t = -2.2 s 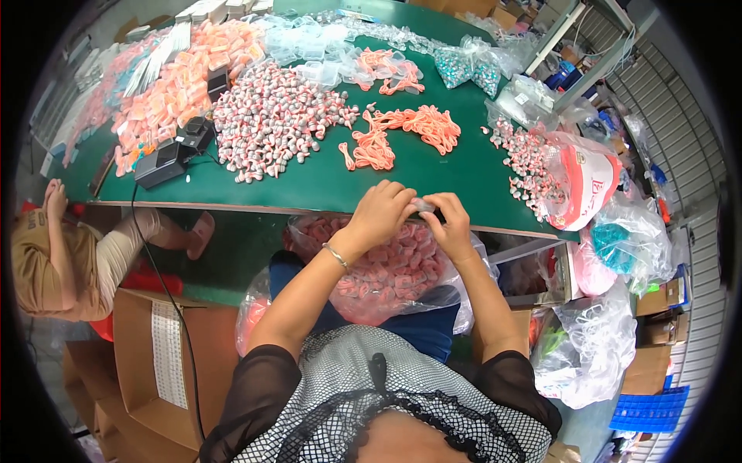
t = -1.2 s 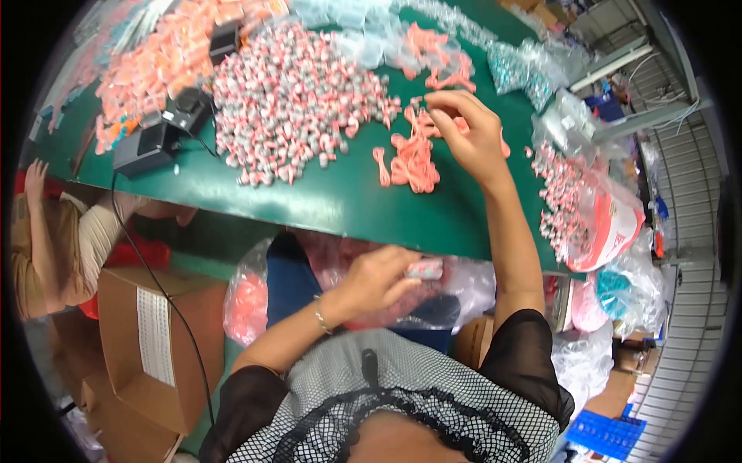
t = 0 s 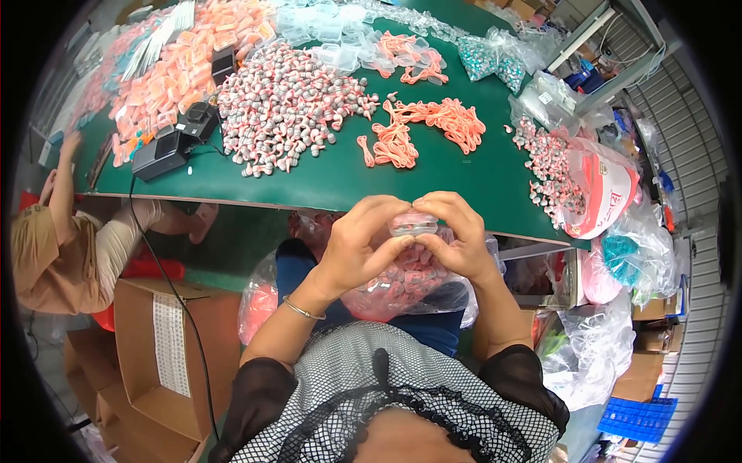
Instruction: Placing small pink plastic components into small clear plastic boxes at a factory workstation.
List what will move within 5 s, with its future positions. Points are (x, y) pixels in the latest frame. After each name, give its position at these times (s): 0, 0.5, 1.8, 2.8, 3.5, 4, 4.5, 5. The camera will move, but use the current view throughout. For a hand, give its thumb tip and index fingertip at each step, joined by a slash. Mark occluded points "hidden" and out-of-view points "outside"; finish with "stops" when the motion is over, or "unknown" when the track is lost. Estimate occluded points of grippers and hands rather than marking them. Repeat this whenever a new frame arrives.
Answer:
small clear plastic box: (413, 223) (425, 207) (430, 190) stops
left hand: (408, 237)/(403, 204) (419, 217)/(420, 189) unknown
right hand: (414, 236)/(419, 204) (428, 217)/(435, 192) (446, 202)/(441, 185) (441, 208)/(432, 193) (441, 199)/(439, 192) (439, 198)/(440, 190) (440, 197)/(439, 190) (445, 197)/(444, 185)

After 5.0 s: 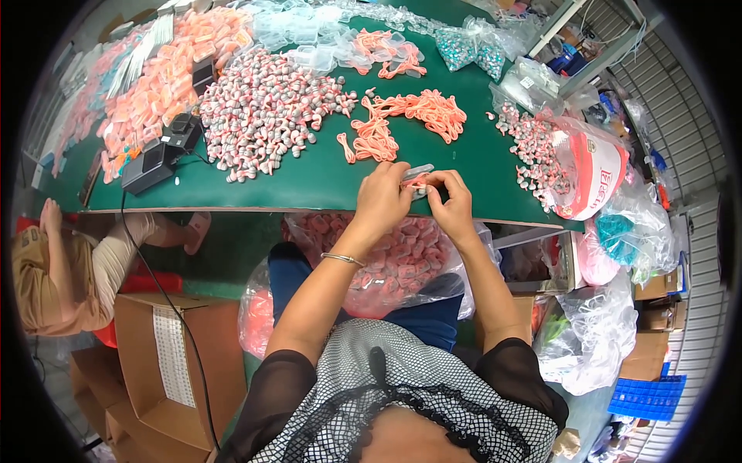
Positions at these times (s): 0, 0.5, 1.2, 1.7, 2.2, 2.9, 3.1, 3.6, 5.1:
left hand: (408, 188)/(404, 168) (404, 195)/(394, 174) (404, 195)/(395, 181) (400, 197)/(399, 182) (399, 193)/(394, 164) (403, 197)/(399, 170) (403, 198)/(401, 171) (403, 193)/(402, 176) (395, 225)/(395, 210)

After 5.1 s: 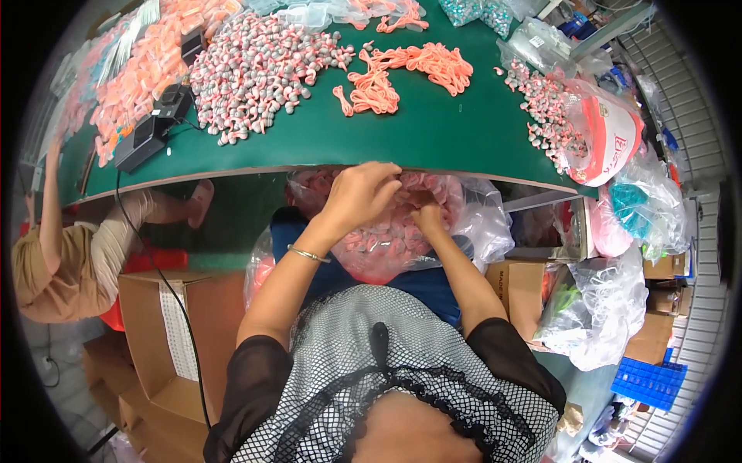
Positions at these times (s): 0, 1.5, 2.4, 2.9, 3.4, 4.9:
bunch of pink cords and clear boxes: (386, 13) (386, 13) (386, 13) (386, 13) (390, 20) (391, 56)
left hand: (395, 181)/(395, 166) (416, 151)/(417, 146) (416, 150)/(418, 143) (413, 152)/(413, 146) (426, 166)/(426, 156) (419, 156)/(418, 149)
right hand: (409, 201)/(412, 191) (389, 311)/(381, 304) (389, 305)/(385, 298) (428, 148)/(419, 140) outside (386, 30)/(383, 25)

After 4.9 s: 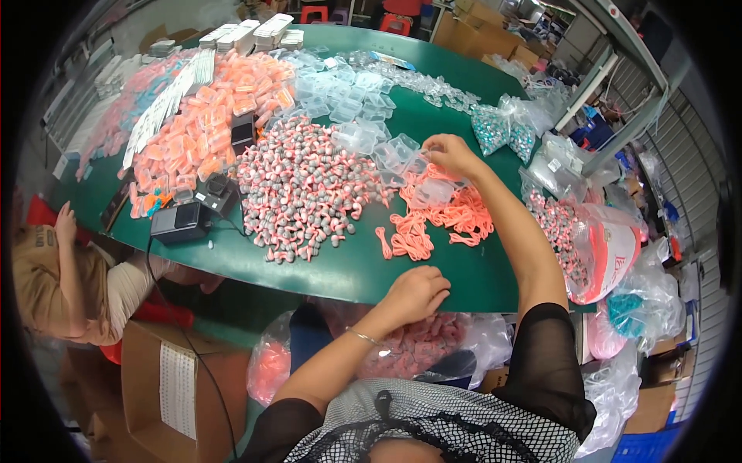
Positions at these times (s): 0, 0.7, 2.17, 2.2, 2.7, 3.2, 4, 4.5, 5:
small clear plastic box: hidden (471, 274) (462, 279) (462, 279) (462, 279) (459, 275) (455, 281) stops
coiled pink cord: hidden hidden hidden hidden hidden hidden (459, 261) (450, 280) (451, 280)
pink and grey earplug: hidden hidden (520, 216) (519, 218) (473, 274) (460, 285) (459, 289) (459, 289) hidden
left hand: (445, 295)/(445, 289) (380, 236)/(382, 228) (381, 259)/(382, 252) (381, 258)/(382, 252) (447, 276)/(447, 268) (453, 292)/(452, 276) (443, 300)/(445, 273) stops
right hand: (428, 158)/(425, 152) (474, 262)/(477, 251) (523, 223)/(522, 216) (520, 227)/(519, 221) (473, 274)/(475, 269) (463, 281)/(464, 277) (470, 267)/(472, 262) (464, 283)/(463, 277) (467, 261)/(464, 250)

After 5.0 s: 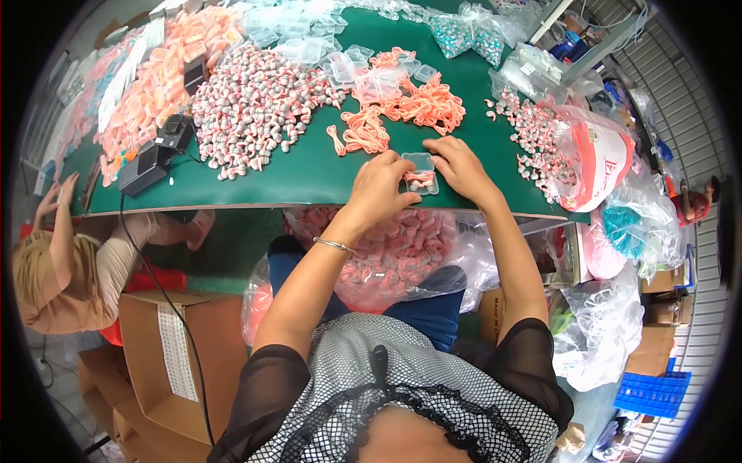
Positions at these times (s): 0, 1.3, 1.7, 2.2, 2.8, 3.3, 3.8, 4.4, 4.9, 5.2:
small clear plastic box: (419, 175) (420, 182) (420, 184) (424, 185) (419, 192) (417, 205) (420, 216) (423, 188) (409, 182) (414, 198)
left hand: (413, 200)/(410, 171) (410, 186)/(405, 185) (408, 191)/(403, 187) (411, 189)/(417, 172) (413, 193)/(409, 185) (410, 204)/(408, 195) (411, 222)/(408, 208) (410, 197)/(413, 177) (396, 178)/(394, 156) (409, 214)/(410, 187)
right hand: (436, 157)/(430, 145) (432, 188)/(434, 180) (431, 194)/(432, 185) (429, 194)/(430, 177) (421, 195)/(424, 181) (420, 207)/(419, 193) (420, 219)/(419, 206) (424, 194)/(423, 177) (416, 145)/(420, 122) (428, 151)/(425, 134)

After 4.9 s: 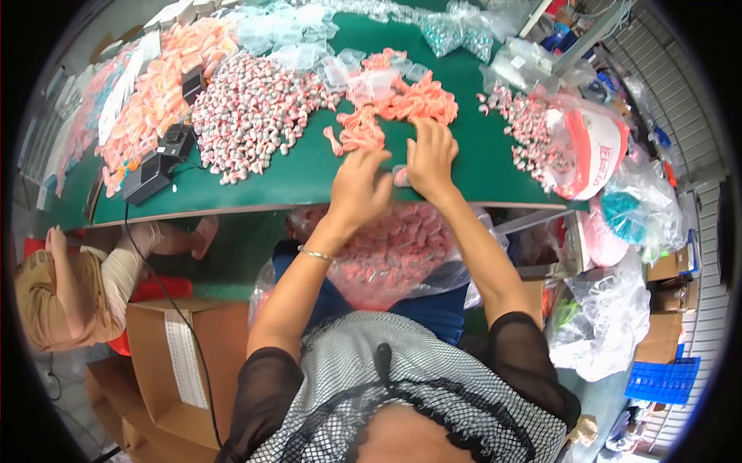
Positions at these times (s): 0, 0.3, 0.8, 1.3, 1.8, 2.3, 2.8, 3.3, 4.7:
small clear plastic box: (403, 176) (410, 191) hidden hidden hidden hidden hidden hidden hidden
small clear plastic box: hidden hidden hidden hidden (397, 91) (418, 167) stops
pink and grey earplug: hidden hidden hidden hidden hidden hidden hidden (334, 149) (415, 178)
pink and grey earplug: hidden hidden hidden hidden hidden hidden hidden (507, 123) (430, 179)
left hand: (390, 173)/(387, 152) (406, 208)/(405, 181) (379, 254)/(381, 244) (351, 198)/(353, 191) (323, 147)/(321, 132) (299, 123)/(297, 122) (326, 156)/(324, 153) (335, 151)/(333, 148) (415, 192)/(412, 162)
right hand: (408, 140)/(411, 118) (421, 146)/(417, 129) (425, 160)/(420, 156) (407, 110)/(404, 99) (399, 100)/(394, 85) (413, 181)/(415, 163) (513, 144)/(513, 139) (505, 129)/(505, 125) (473, 139)/(473, 137)

